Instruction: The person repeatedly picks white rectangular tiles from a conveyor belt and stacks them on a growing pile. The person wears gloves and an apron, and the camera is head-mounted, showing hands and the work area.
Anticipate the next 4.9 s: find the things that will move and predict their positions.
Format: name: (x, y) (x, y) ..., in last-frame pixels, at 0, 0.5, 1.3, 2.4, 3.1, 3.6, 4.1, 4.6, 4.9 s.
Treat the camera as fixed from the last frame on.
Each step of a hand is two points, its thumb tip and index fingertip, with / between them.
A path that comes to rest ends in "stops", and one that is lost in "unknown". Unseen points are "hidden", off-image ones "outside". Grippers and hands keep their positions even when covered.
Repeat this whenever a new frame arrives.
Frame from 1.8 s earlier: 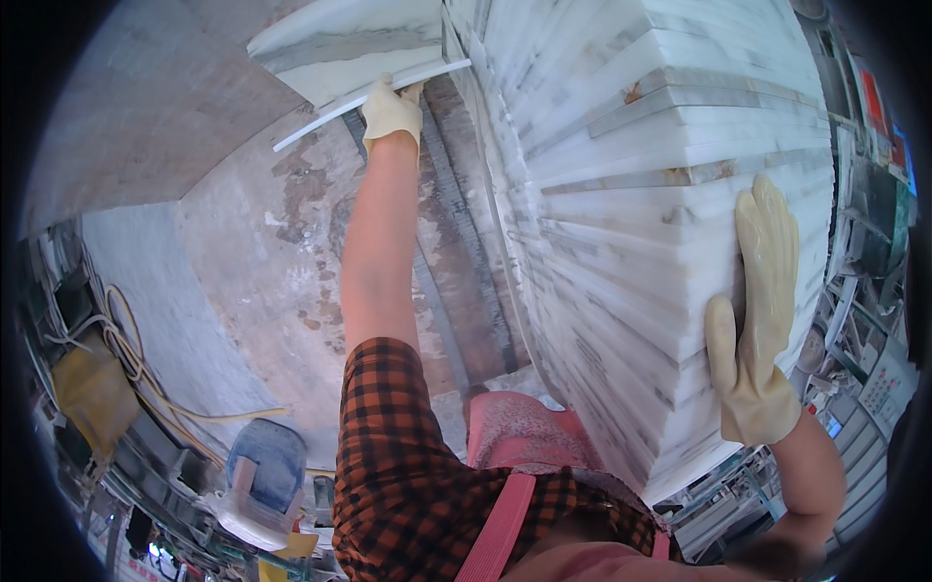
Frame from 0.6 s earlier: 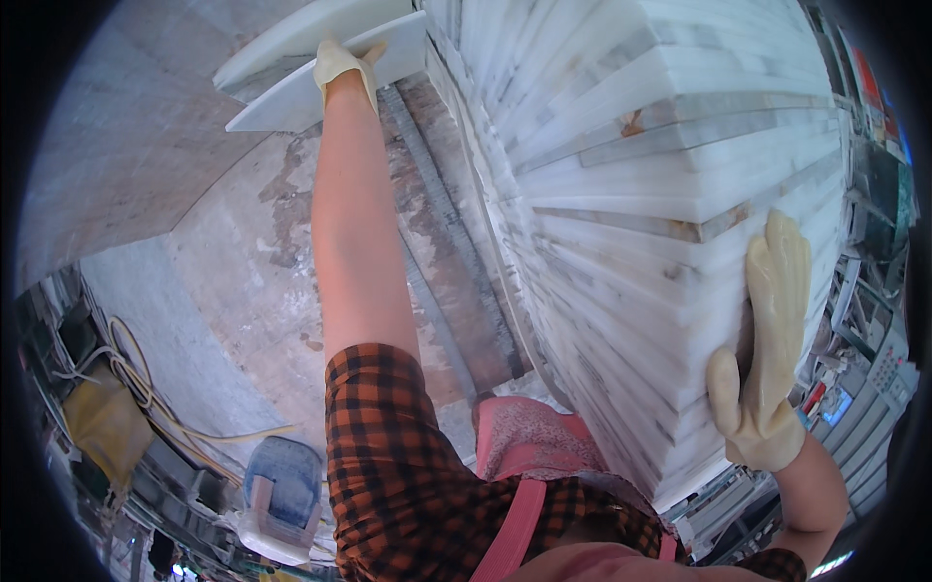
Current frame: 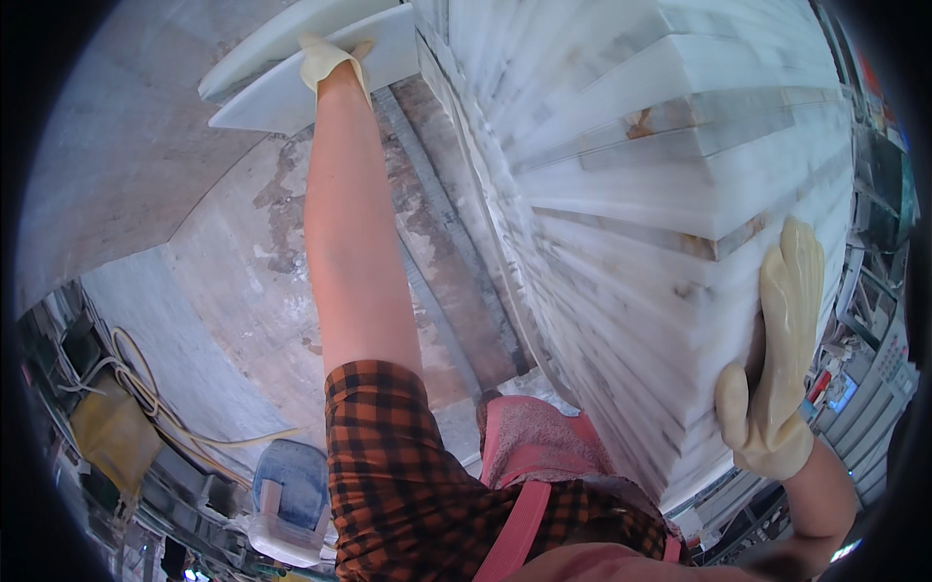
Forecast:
white marble tile: (315, 77) (327, 68) (329, 64) (309, 66) (314, 71) (312, 70) (310, 67) (315, 93) (315, 93)
left hand: (312, 37)/(328, 42) (320, 56)/(307, 36) (309, 46)/(297, 34) (355, 12)/(335, 7) (329, 110)/(330, 109) (253, 96)/(223, 96) (214, 86)/(240, 71) (458, 388)/(455, 385) (376, 434)/(374, 425)

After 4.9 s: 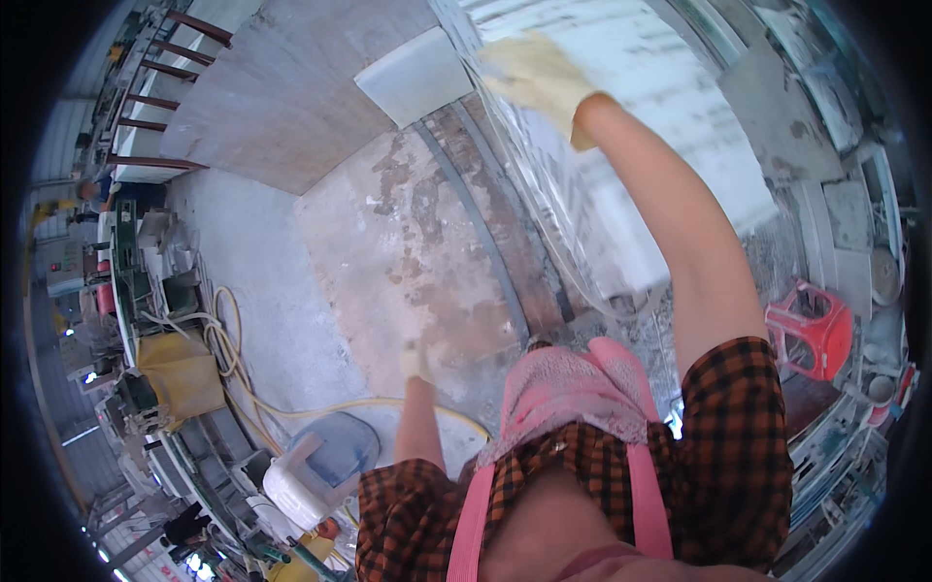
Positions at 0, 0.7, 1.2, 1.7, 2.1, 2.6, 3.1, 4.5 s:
white marble tiles with grey veins: hidden (762, 538) (762, 538) (762, 538) (762, 538) (765, 535) (781, 548) (726, 571)
left hand: (422, 341)/(424, 341) (625, 319)/(622, 312) (795, 302)/(789, 297) (830, 449)/(824, 451) (790, 509)/(791, 506) (774, 518)/(771, 513) (787, 536)/(782, 533) (731, 558)/(729, 549)
right hand: (495, 84)/(494, 60) (708, 453)/(700, 451) (670, 478)/(665, 470) (655, 464)/(647, 458) (667, 469)/(659, 468) (707, 472)/(704, 463) (764, 539)/(768, 524) (712, 569)/(715, 549)

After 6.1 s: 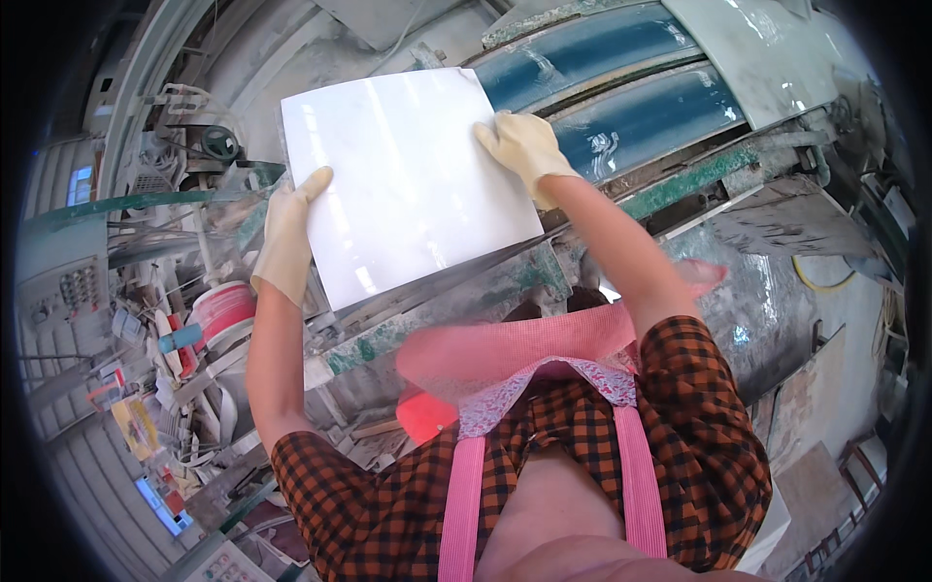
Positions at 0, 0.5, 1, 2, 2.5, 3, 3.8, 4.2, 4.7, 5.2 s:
white marble tiles with grey veins: (408, 182) (452, 188) (777, 399) (799, 467) (818, 471) (797, 500) (762, 500) stops
left hand: (327, 170)/(326, 167) (310, 226)/(288, 192) (795, 399)/(812, 367) (807, 449)/(802, 459) (837, 473)/(833, 470) (813, 488)/(810, 490) (776, 482)/(774, 482) stops
right hand: (483, 129)/(503, 131) (561, 77)/(498, 73) (812, 407)/(816, 387) (737, 477)/(737, 465) (787, 484)/(788, 475) (771, 519)/(772, 512) (736, 515)/(737, 511) (731, 521)/(733, 517) (736, 524)/(739, 517) (745, 520)/(739, 522)

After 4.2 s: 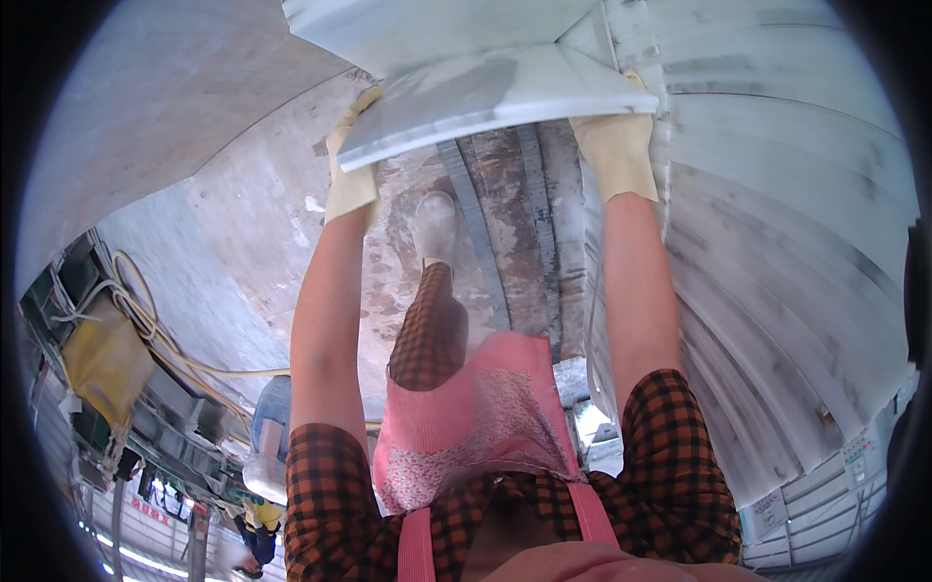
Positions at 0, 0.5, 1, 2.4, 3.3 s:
white marble tiles with grey veins: (495, 99) (477, 63) (440, 25) (438, 25) (441, 17)
left hand: (377, 112)/(377, 94) (376, 94)/(368, 78) (342, 84)/(338, 76) (308, 10)/(316, 27) (293, 27)/(307, 40)
right hand: (628, 77)/(603, 63) (613, 53)/(566, 34) (548, 22)/outside (539, 8)/outside (538, 21)/outside

